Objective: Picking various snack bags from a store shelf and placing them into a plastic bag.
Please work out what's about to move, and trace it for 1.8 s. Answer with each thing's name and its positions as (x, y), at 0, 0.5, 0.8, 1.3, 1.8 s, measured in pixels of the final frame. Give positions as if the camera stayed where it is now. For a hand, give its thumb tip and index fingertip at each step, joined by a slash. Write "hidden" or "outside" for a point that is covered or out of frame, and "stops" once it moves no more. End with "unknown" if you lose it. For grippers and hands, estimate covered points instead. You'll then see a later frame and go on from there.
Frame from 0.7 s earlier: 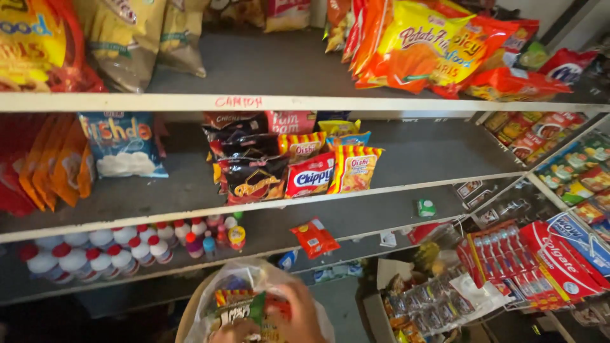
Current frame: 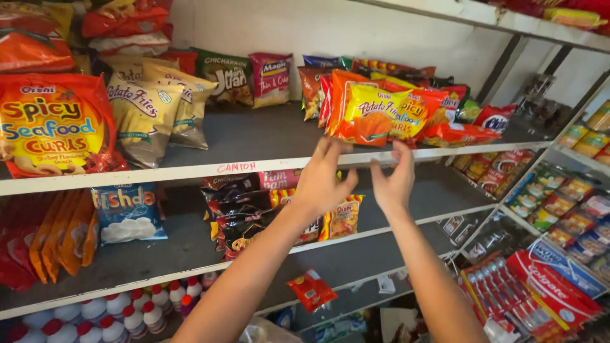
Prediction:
yellow-orange Potato Fries snack bag: (373, 115) (371, 106) (355, 172) (283, 330) outside
left hand: (354, 174)/(348, 149) (369, 138)/(342, 96) (341, 212)/(323, 167) outside/(252, 330) outside
right hand: (373, 160)/(394, 143) (363, 138)/(397, 106) (353, 198)/(390, 166) outside/(307, 310) outside

